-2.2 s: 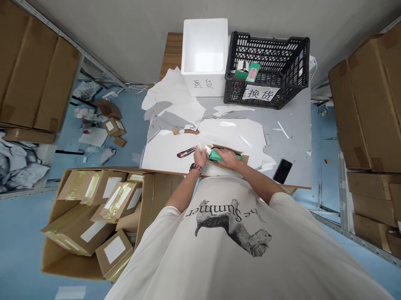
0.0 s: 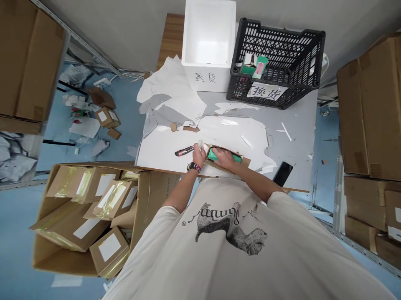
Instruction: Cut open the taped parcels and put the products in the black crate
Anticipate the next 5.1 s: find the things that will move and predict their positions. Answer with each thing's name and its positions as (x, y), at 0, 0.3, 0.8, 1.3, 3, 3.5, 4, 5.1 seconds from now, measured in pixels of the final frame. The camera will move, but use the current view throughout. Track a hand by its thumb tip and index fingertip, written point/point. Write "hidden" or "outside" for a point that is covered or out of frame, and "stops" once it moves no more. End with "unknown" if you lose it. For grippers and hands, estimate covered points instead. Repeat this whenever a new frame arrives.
taped brown cardboard parcel: (227, 158) (227, 159) (233, 156) (229, 154) (230, 152) (232, 152) (231, 153) (220, 142)
green and pink product box: (221, 156) (222, 157) (224, 157) (219, 156) (234, 141) hidden hidden (253, 149)
left hand: (202, 147)/(201, 147) (205, 149)/(204, 148) (209, 150)/(209, 147) (205, 149)/(205, 145) (210, 141)/(209, 135) (218, 141)/(220, 141) (220, 142)/(218, 140) (210, 141)/(204, 138)
right hand: (215, 159)/(212, 152) (220, 159)/(216, 150) (230, 164)/(222, 150) (227, 163)/(222, 151) (231, 147)/(232, 141) unknown

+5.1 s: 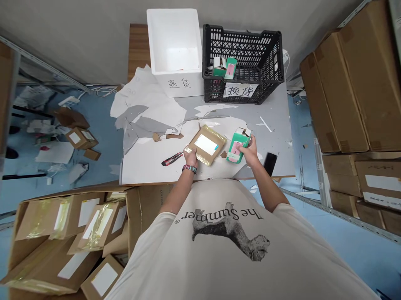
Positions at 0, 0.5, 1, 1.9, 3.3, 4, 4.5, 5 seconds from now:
green and pink product box: (238, 146) (234, 156) (237, 157) (243, 159) (243, 168) stops
light green bottle: hidden hidden (235, 154) hidden (248, 134) (253, 136) (252, 139) (247, 141)
left hand: (196, 145)/(189, 143) (225, 157)/(225, 147) (233, 157)/(232, 153) (238, 161)/(236, 152) (246, 113)/(239, 117) (258, 135)/(254, 132) (255, 134)/(254, 131) (254, 132)/(260, 112)
right hand: (237, 146)/(244, 134) (230, 162)/(233, 150) (238, 158)/(239, 150) (244, 158)/(240, 156) (248, 151)/(248, 138) (253, 147)/(240, 135) (258, 147)/(242, 138) (242, 153)/(242, 134)

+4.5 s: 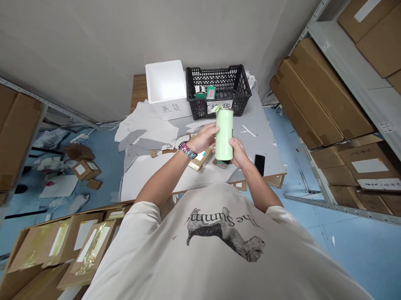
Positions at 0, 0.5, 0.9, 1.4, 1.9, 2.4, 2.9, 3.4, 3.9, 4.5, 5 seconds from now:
green and pink product box: (221, 163) (221, 163) (221, 163) (226, 160) (225, 160) (225, 159) (226, 160) (223, 160) (224, 161) (222, 69) (221, 94)
light green bottle: (224, 134) (223, 138) (218, 140) (222, 148) (223, 147) (222, 152) (223, 159) hidden hidden hidden hidden
left hand: (221, 127)/(227, 129) (218, 124)/(225, 113) (214, 136)/(214, 126) (221, 151)/(225, 140) (221, 150)/(225, 140) (221, 156)/(226, 145) (224, 166)/(226, 156) (217, 166)/(224, 153) (221, 166)/(224, 157) (223, 78)/(221, 60) (218, 95)/(217, 90)
right hand: (228, 138)/(219, 136) (219, 147)/(220, 134) (231, 151)/(232, 148) (232, 159)/(231, 158) (231, 160)/(229, 158) (229, 161)/(228, 156) (231, 162)/(229, 156) (226, 167)/(226, 154) (225, 168)/(223, 156) (218, 77)/(219, 61) (215, 94)/(218, 86)

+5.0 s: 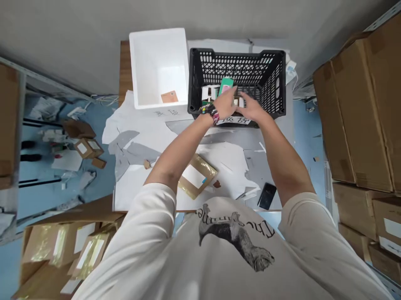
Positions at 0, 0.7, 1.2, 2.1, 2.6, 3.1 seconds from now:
taped brown cardboard parcel: (197, 176) (194, 180) (195, 183) (216, 170) (226, 168) (228, 169)
left hand: (235, 105)/(235, 95) (175, 191)/(173, 180) (182, 188)/(184, 178) (197, 183)/(197, 168) (196, 166)/(193, 155) (207, 152)/(207, 148)
right hand: (231, 106)/(237, 90) (203, 175)/(211, 159) (210, 174)/(216, 173) (229, 166)/(234, 167) (241, 165)/(245, 165) (242, 166)/(246, 168)

